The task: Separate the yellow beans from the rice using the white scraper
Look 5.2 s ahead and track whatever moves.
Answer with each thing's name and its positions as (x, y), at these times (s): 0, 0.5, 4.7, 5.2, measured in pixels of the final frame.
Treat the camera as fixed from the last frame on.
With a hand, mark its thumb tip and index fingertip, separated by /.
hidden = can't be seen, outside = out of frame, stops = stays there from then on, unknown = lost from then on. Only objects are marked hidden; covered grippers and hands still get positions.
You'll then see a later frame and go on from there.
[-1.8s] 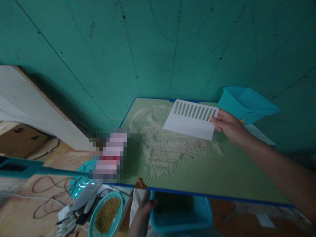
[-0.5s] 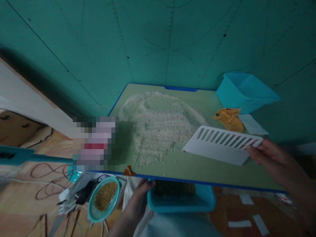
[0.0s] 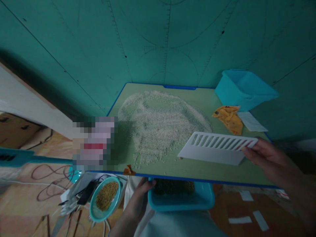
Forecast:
white slotted scraper: (218, 148) (220, 157) (235, 140) hidden
yellow bean: (181, 158) (180, 168) hidden hidden
right hand: (237, 147)/(235, 145) (240, 158)/(238, 155) (256, 147)/(253, 148) unknown

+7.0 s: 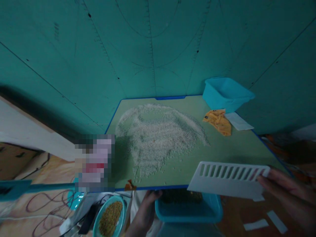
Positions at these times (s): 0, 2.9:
white slotted scraper: (229, 180) (181, 158)
blue tub with dark contents: (189, 205) (169, 204)
left hand: (160, 192)/(162, 183) (141, 195)/(138, 176)
right hand: (252, 172)/(246, 172) (197, 149)/(198, 155)

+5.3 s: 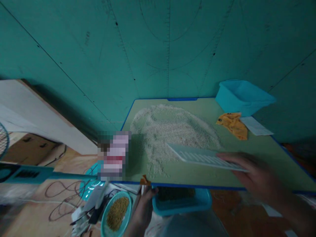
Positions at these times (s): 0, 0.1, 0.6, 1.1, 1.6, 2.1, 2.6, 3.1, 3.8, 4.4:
white slotted scraper: (205, 157) (216, 146) (214, 144) (214, 136) (211, 143) (216, 159) (224, 174) (224, 167) (222, 173) (222, 176)
blue tub with dark contents: (181, 200) (182, 201) (184, 202) (185, 202) stops
yellow bean: hidden hidden hidden hidden (178, 152) (180, 178) (181, 175) (182, 172) (180, 176) (180, 179)
left hand: (155, 189)/(155, 178) (156, 188)/(157, 178) (158, 190)/(159, 179) (159, 190)/(160, 178) (159, 189)/(159, 177) (160, 188)/(161, 177) stops
right hand: (232, 165)/(218, 160) (235, 152)/(229, 149) (230, 145)/(229, 146) (231, 140)/(232, 141) (229, 147)/(228, 148) (237, 163)/(233, 166) (245, 175)/(243, 180) (244, 170)/(242, 172) (243, 174)/(242, 181) (241, 176)/(240, 183)

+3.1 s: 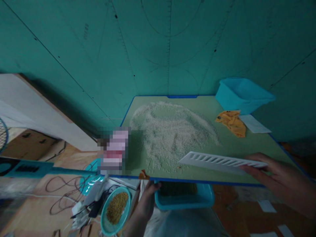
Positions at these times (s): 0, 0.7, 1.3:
white slotted scraper: (221, 163) (219, 168) (219, 171)
yellow bean: (180, 167) (178, 171) (178, 174)
right hand: (241, 165)/(238, 167) (239, 169)/(238, 176) (237, 170)/(236, 178)

